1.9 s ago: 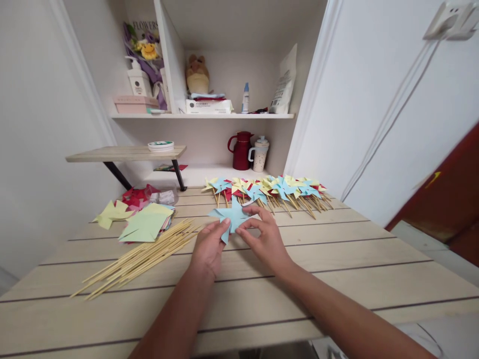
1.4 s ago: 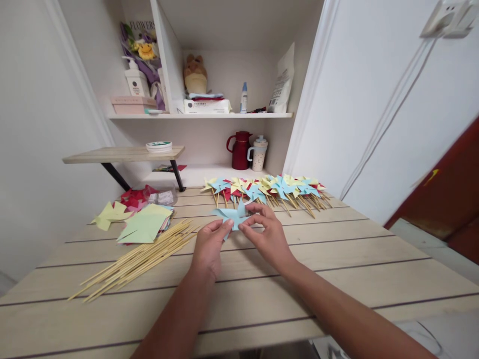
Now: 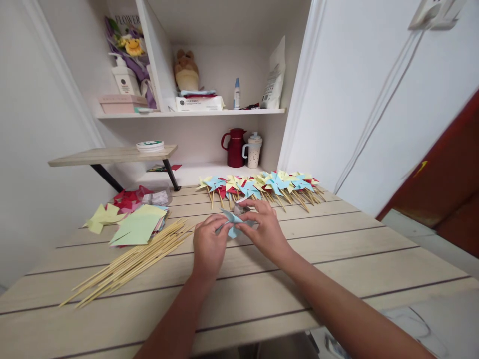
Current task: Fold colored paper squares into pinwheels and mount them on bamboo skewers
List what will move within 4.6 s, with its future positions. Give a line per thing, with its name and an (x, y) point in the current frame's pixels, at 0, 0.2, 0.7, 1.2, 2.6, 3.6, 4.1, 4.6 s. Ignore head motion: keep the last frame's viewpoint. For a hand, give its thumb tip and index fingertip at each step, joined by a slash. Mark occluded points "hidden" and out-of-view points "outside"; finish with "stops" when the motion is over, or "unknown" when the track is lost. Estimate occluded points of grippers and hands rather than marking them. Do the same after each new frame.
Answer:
light blue paper pinwheel: (234, 223) (234, 224) (240, 217) (237, 220) (225, 217) (229, 216) (227, 216) (233, 217)
left hand: (233, 223)/(236, 223) (233, 224)/(236, 224) (217, 209)/(205, 201) (236, 219)/(237, 220) (224, 217)/(224, 221) (231, 219)/(229, 220) (228, 217)/(227, 221) (233, 219)/(232, 224)
right hand: (237, 224)/(237, 224) (236, 225)/(239, 228) (243, 216)/(244, 219) (240, 218)/(241, 222) (236, 225)/(235, 229) (236, 223)/(239, 229) (244, 212)/(242, 206) (233, 226)/(232, 220)

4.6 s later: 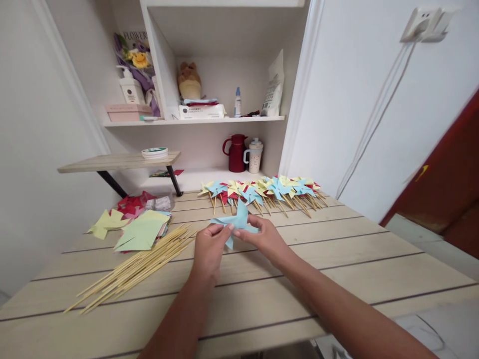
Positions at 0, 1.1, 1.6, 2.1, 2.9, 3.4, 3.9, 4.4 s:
light blue paper pinwheel: (237, 222) (223, 223) (230, 220) (232, 221) (234, 220) (235, 219) (240, 219) (239, 224)
left hand: (236, 224)/(235, 229) (222, 221)/(221, 221) (232, 223)/(232, 226) (233, 223)/(232, 227) (234, 222)/(233, 223) (235, 222)/(234, 222) (236, 225)/(227, 216) (236, 231)/(233, 225)
right hand: (236, 232)/(235, 226) (237, 237)/(230, 235) (241, 226)/(243, 231) (240, 226)/(242, 231) (234, 233)/(236, 229) (237, 227)/(239, 227) (243, 223)/(247, 226) (245, 232)/(244, 231)

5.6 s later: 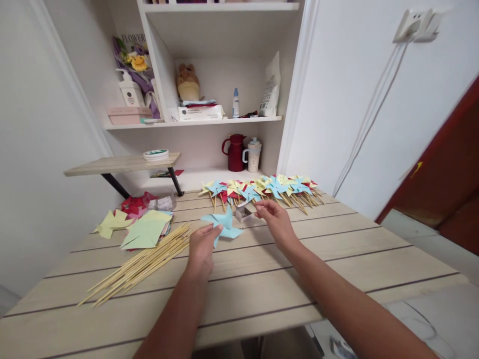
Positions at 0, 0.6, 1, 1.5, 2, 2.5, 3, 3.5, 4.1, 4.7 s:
light blue paper pinwheel: (224, 225) (211, 220) (211, 220) (219, 223) stops
left hand: (224, 226)/(217, 225) (212, 222)/(207, 221) (213, 221)/(209, 223) (222, 222)/(218, 223) stops
right hand: (256, 207)/(256, 208) (248, 226)/(247, 226) (242, 227)/(241, 228) (245, 249)/(248, 245) (242, 240)/(243, 241) (242, 236)/(243, 238) (247, 239)/(246, 236) (248, 242)/(247, 241) stops

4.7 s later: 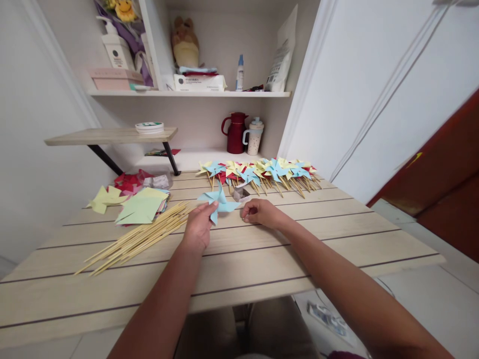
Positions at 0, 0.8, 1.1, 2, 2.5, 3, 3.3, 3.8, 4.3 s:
light blue paper pinwheel: (220, 203) (221, 203) (220, 204) (223, 202) (227, 199) (230, 201) stops
left hand: (222, 203)/(217, 204) (220, 204)/(217, 203) (221, 203)/(218, 203) (222, 203)/(219, 203) (226, 204)/(224, 204) (231, 205)/(229, 207) (228, 204)/(227, 204) (233, 204)/(231, 207) (232, 203)/(231, 206)
right hand: (246, 221)/(245, 220) (246, 221)/(244, 221) (245, 222)/(243, 221) (252, 200)/(254, 202) (237, 211)/(238, 211) (236, 209)/(238, 211) stops

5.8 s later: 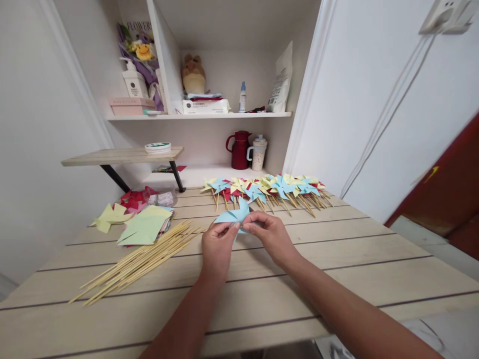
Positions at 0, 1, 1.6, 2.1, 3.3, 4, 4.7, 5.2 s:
light blue paper pinwheel: (237, 216) (237, 219) (238, 219) (242, 219) (239, 218) (244, 218) (245, 213) (251, 219)
left hand: (240, 224)/(238, 224) (240, 225)/(241, 225) (238, 225)/(239, 223) (236, 226)/(240, 221) (239, 223)/(240, 224) (242, 222)/(234, 210) (240, 221)/(235, 218) (240, 224)/(240, 222)
right hand: (243, 225)/(245, 227) (244, 225)/(247, 226) (243, 223)/(245, 203) (243, 223)/(243, 223) (245, 217)/(241, 219) (245, 218)/(243, 218) (252, 214)/(251, 211) (251, 223)/(255, 223)

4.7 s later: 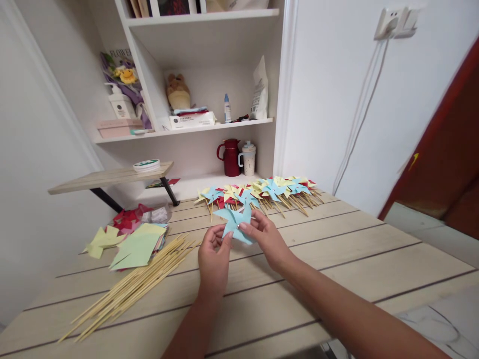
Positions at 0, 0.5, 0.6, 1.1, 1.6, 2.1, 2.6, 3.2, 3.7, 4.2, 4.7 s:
light blue paper pinwheel: (237, 223) (242, 228) (239, 238) (239, 249) (241, 248) (246, 231) (258, 221) (260, 220) (258, 221) (253, 223) (256, 215)
left hand: (232, 232)/(227, 229) (232, 235)/(231, 233) (231, 238)/(234, 235) (228, 242)/(235, 239) (233, 243)/(239, 240) (227, 242)/(225, 223) (190, 270)/(198, 268) (155, 289)/(159, 291) (151, 293)/(161, 296) (155, 268)/(161, 269) (206, 237)/(208, 239)
right hand: (241, 224)/(241, 220) (242, 233)/(246, 232) (244, 234)/(245, 235) (248, 238)/(243, 240) (248, 236)/(244, 240) (253, 227)/(251, 228) (259, 222)/(258, 221) (259, 222)/(259, 220) (258, 224)/(258, 222) (251, 227)/(251, 224) (255, 217)/(256, 212)

